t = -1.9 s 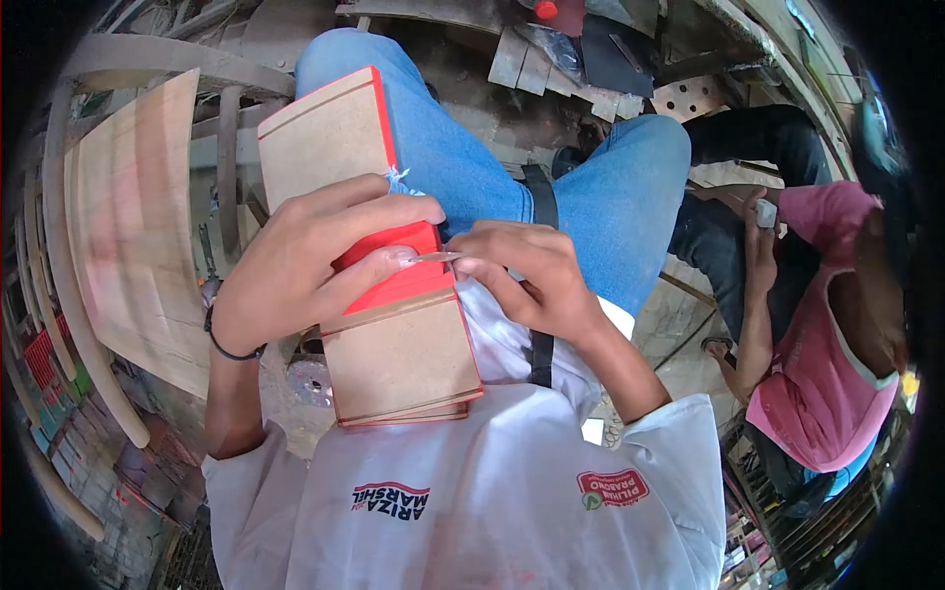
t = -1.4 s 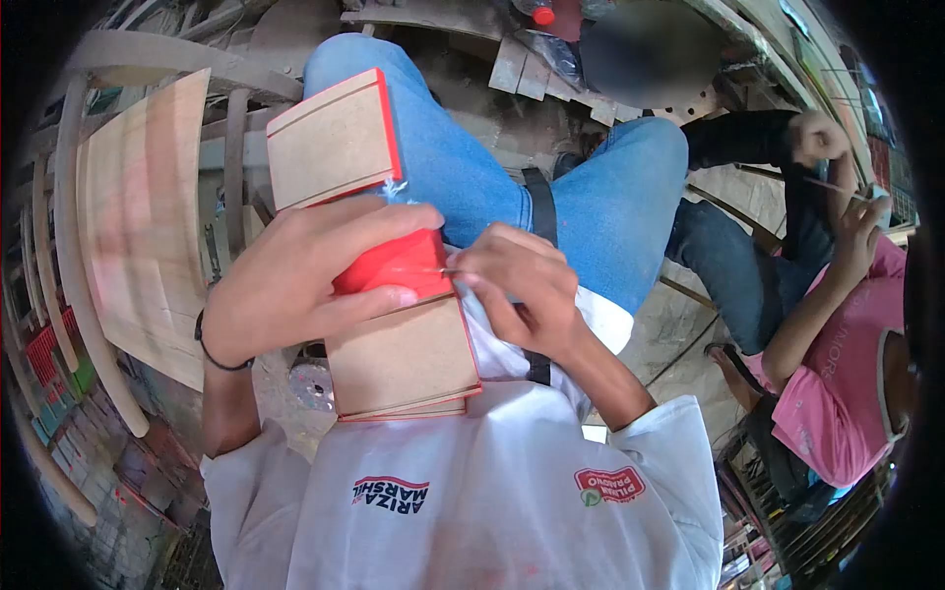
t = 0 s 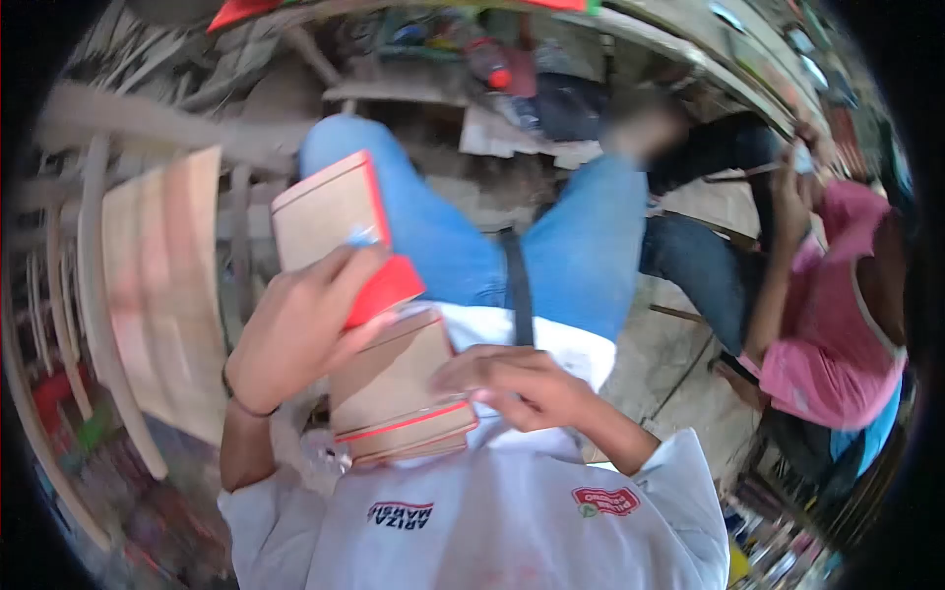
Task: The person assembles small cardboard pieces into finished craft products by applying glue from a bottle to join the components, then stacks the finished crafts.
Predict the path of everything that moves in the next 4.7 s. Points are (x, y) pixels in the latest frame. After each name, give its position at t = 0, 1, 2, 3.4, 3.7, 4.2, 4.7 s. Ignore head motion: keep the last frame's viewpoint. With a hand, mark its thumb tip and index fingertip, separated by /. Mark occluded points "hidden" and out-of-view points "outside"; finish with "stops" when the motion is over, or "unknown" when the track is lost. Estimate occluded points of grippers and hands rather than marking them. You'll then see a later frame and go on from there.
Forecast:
small metal blade: (447, 395) (432, 300) (416, 303) (406, 304) (404, 302) (410, 296) (426, 350)
small blue rag: (360, 237) (375, 243) (381, 233) (382, 230) (382, 234) (387, 230) (373, 226)
left hand: (386, 314)/(376, 252) (375, 314)/(391, 258) (381, 305)/(395, 251) (377, 298)/(396, 251) (374, 304)/(392, 254) (383, 295)/(398, 249) (372, 296)/(388, 247)
right hand: (470, 391)/(451, 388) (445, 296)/(441, 287) (431, 298)/(430, 287) (434, 301)/(428, 287) (435, 304)/(428, 291) (438, 290)/(432, 280) (448, 332)/(441, 322)

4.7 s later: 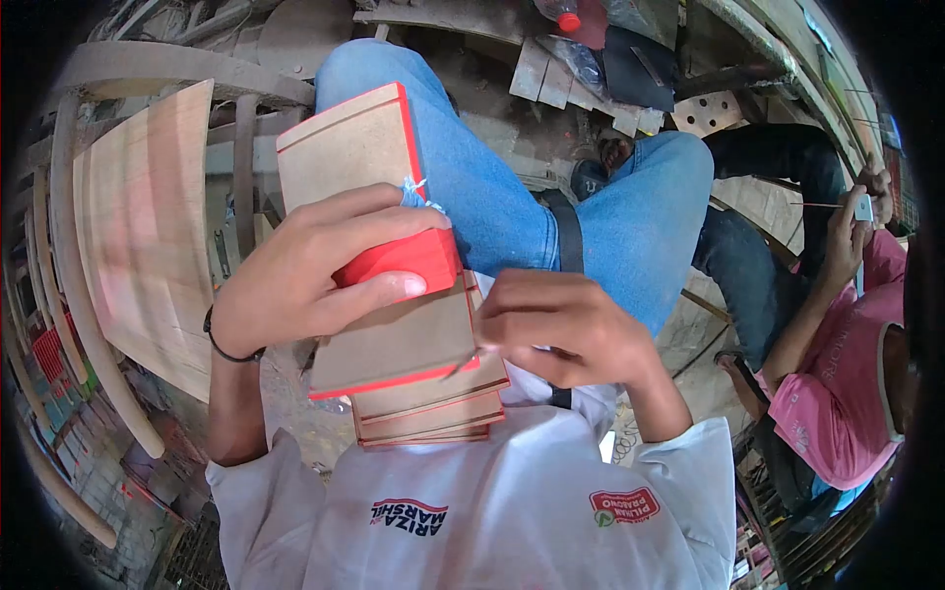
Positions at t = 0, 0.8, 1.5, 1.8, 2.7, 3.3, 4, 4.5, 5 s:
small metal blade: (470, 361) (471, 249) (442, 273) (446, 279) (465, 331) (455, 271) (451, 271) stops
left hand: (407, 289)/(432, 223) (411, 274)/(438, 217) (408, 267)/(437, 217) (405, 278)/(437, 228) (400, 281)/(433, 225) (406, 282)/(432, 242) (395, 279)/(434, 234) stops
right hand: (499, 341)/(492, 330) (486, 263)/(484, 251) (473, 270)/(473, 261) (479, 288)/(472, 268) (493, 332)/(483, 320) (477, 279)/(476, 264) (474, 273)/(475, 263) (475, 279)/(469, 268) (479, 284)/(476, 266)

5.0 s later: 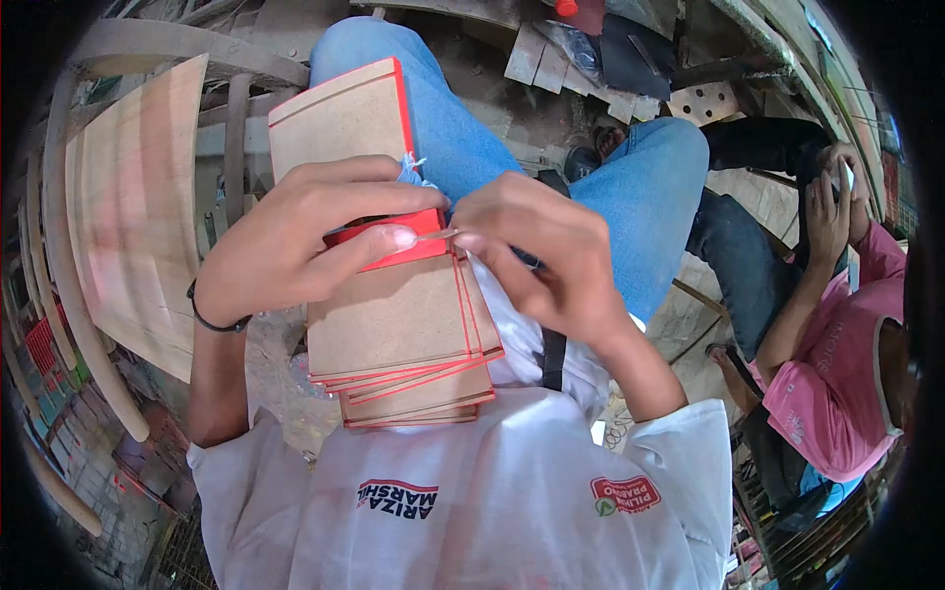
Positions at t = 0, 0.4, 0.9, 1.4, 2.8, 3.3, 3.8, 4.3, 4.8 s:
small metal blade: (436, 236) (437, 241) (445, 238) (428, 245) (437, 303) (431, 187) (423, 197) (430, 199) (418, 185)
small blue rag: (413, 171) (411, 174) (420, 168) (417, 167) hidden (403, 154) stops
large stack of red-edged boards: (391, 276) (389, 278) (397, 276) (395, 276) (373, 258) (377, 264) (375, 265) (381, 262) (383, 260)
left hand: (388, 242)/(422, 204) (384, 246)/(423, 204) (399, 238)/(433, 203) (399, 234)/(430, 199) (389, 170)/(410, 154) (385, 197)/(400, 182) (385, 201)/(400, 185) (391, 197)/(401, 186) (389, 190)/(397, 181)
right hand: (471, 251)/(468, 231) (468, 244)/(462, 232) (473, 242)/(470, 225) (483, 252)/(471, 237) (475, 294)/(466, 284) (457, 202)/(455, 188) (448, 201)/(447, 191) (458, 203)/(456, 188) (462, 200)/(447, 180)

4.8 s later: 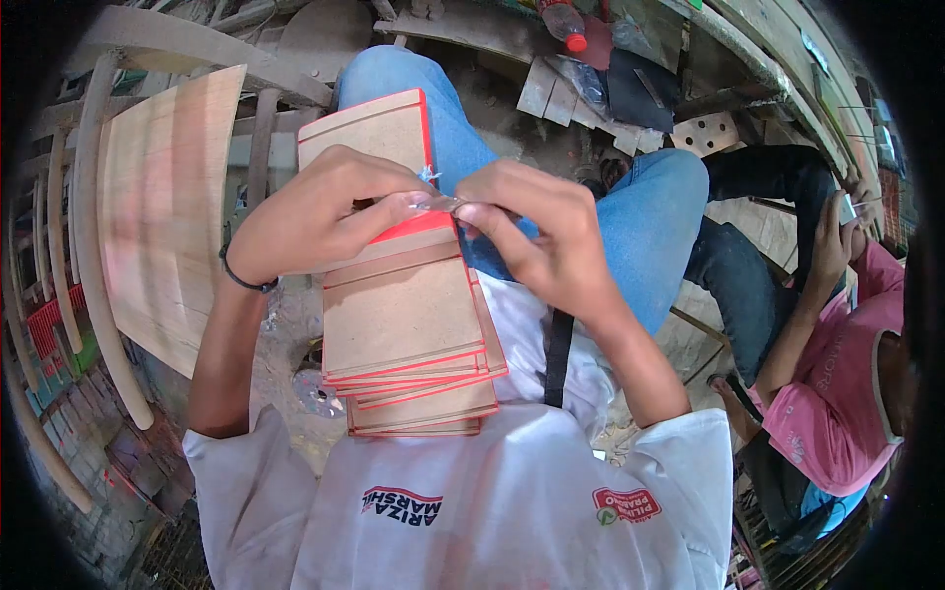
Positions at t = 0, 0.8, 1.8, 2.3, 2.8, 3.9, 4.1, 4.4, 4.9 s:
small metal blade: (437, 204) hidden hidden hidden (432, 227) (490, 234) (483, 313) (471, 347) hidden
small blue rag: (428, 176) hidden hidden hidden (435, 187) (435, 199) (434, 202) (433, 191) (432, 183)
large stack of red-edged boards: (402, 270) (395, 302) (433, 292) (403, 306) (399, 288) (403, 299) (404, 306) (398, 302) (398, 290)
left hand: (411, 207)/(418, 199) (399, 202)/(400, 200) (421, 215)/(426, 210) (411, 204)/(415, 206) (412, 225)/(428, 214) (419, 251)/(438, 228) (414, 273)/(443, 236) (418, 253)/(443, 224) (419, 231)/(448, 216)
right hand: (476, 219)/(463, 200) (465, 254)/(475, 243) (465, 262)/(478, 252) (470, 248)/(466, 223) (465, 241)/(467, 224) (507, 256)/(504, 236) (492, 313)/(462, 276) (494, 339)/(455, 307) (509, 302)/(481, 269)

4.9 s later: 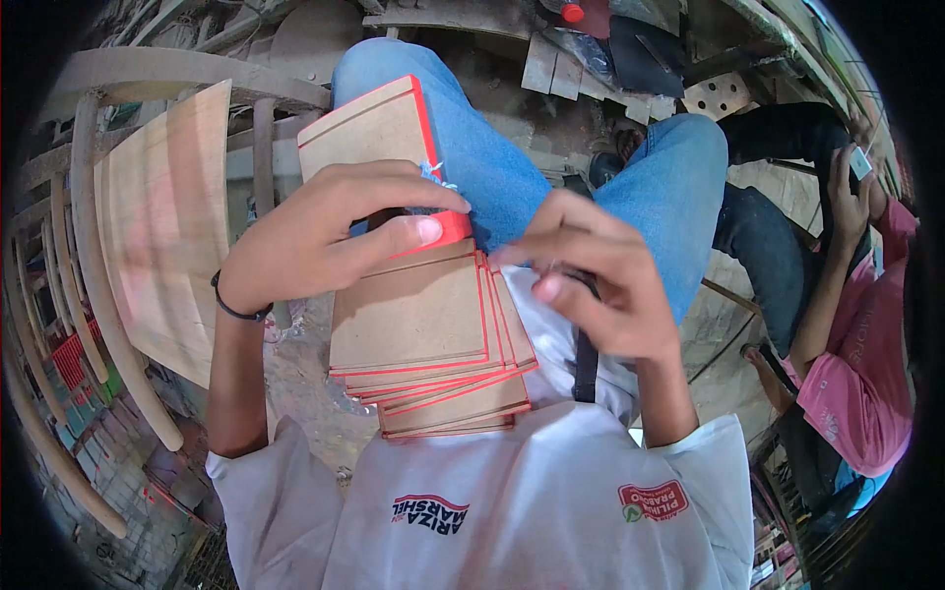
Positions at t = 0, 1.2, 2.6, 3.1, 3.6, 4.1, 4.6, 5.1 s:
small metal blade: hidden (461, 252) (545, 199) (481, 149) (460, 143) (498, 216) (591, 132) hidden
small blue rag: (436, 176) (446, 181) (373, 187) (291, 195) (259, 226) (294, 267) (350, 158) (357, 145)
large stack of red-edged boards: (416, 289) (423, 307) (405, 357) (405, 357) (405, 357) (405, 357) (445, 371) (435, 341)
thin stack of red-edged boards: (366, 130) (366, 130) (366, 130) (366, 130) (365, 201) (400, 271) (416, 253) (411, 232)
left hand: (428, 229)/(458, 208) (436, 233)/(459, 209) (376, 253)/(388, 227) (305, 200)/(291, 174) (287, 227)/(281, 195) (321, 267)/(314, 253) (387, 238)/(377, 191) (394, 217)/(386, 179)
right hand: (530, 296)/(498, 263) (495, 265)/(479, 248) (547, 219)/(533, 203) (460, 171)/(471, 142) (441, 181)/(457, 154) (481, 239)/(494, 219) (602, 145)/(595, 120) unknown

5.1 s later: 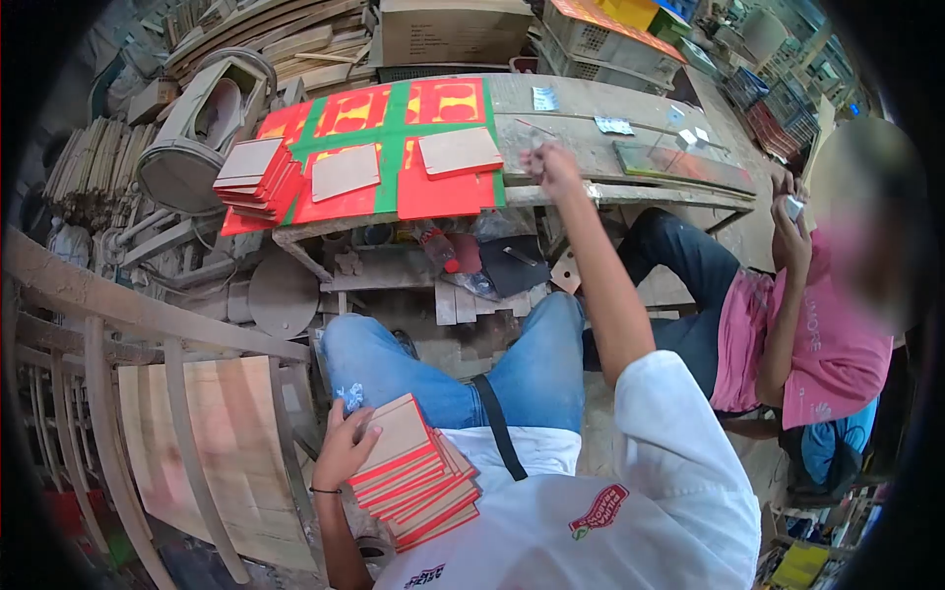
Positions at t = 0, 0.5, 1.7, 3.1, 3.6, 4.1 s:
small metal blade: (537, 147) (528, 130) (528, 130) (528, 130) (528, 130) hidden
small blue rag: (350, 395) (343, 387) (314, 305) (350, 293) (351, 294) hidden
large stack of red-edged boards: (412, 484) (401, 463) (408, 449) stops
thin stack of red-edged boards: (388, 437) (378, 420) (357, 400) hidden hidden hidden
thin stack of red-edged boards: (459, 152) (449, 153) (358, 347) (379, 346) (370, 351) (369, 358)
left hand: (378, 431)/(368, 412) (369, 420)/(361, 401) (346, 335)/(308, 299) (296, 347)/(332, 306) (336, 342)/(340, 313) (350, 346)/(344, 317)
right hand: (533, 149)/(528, 147) (450, 191)/(444, 133) (354, 357)/(346, 304) (407, 311)/(381, 311) (357, 378)/(364, 302) (356, 379)/(362, 302)

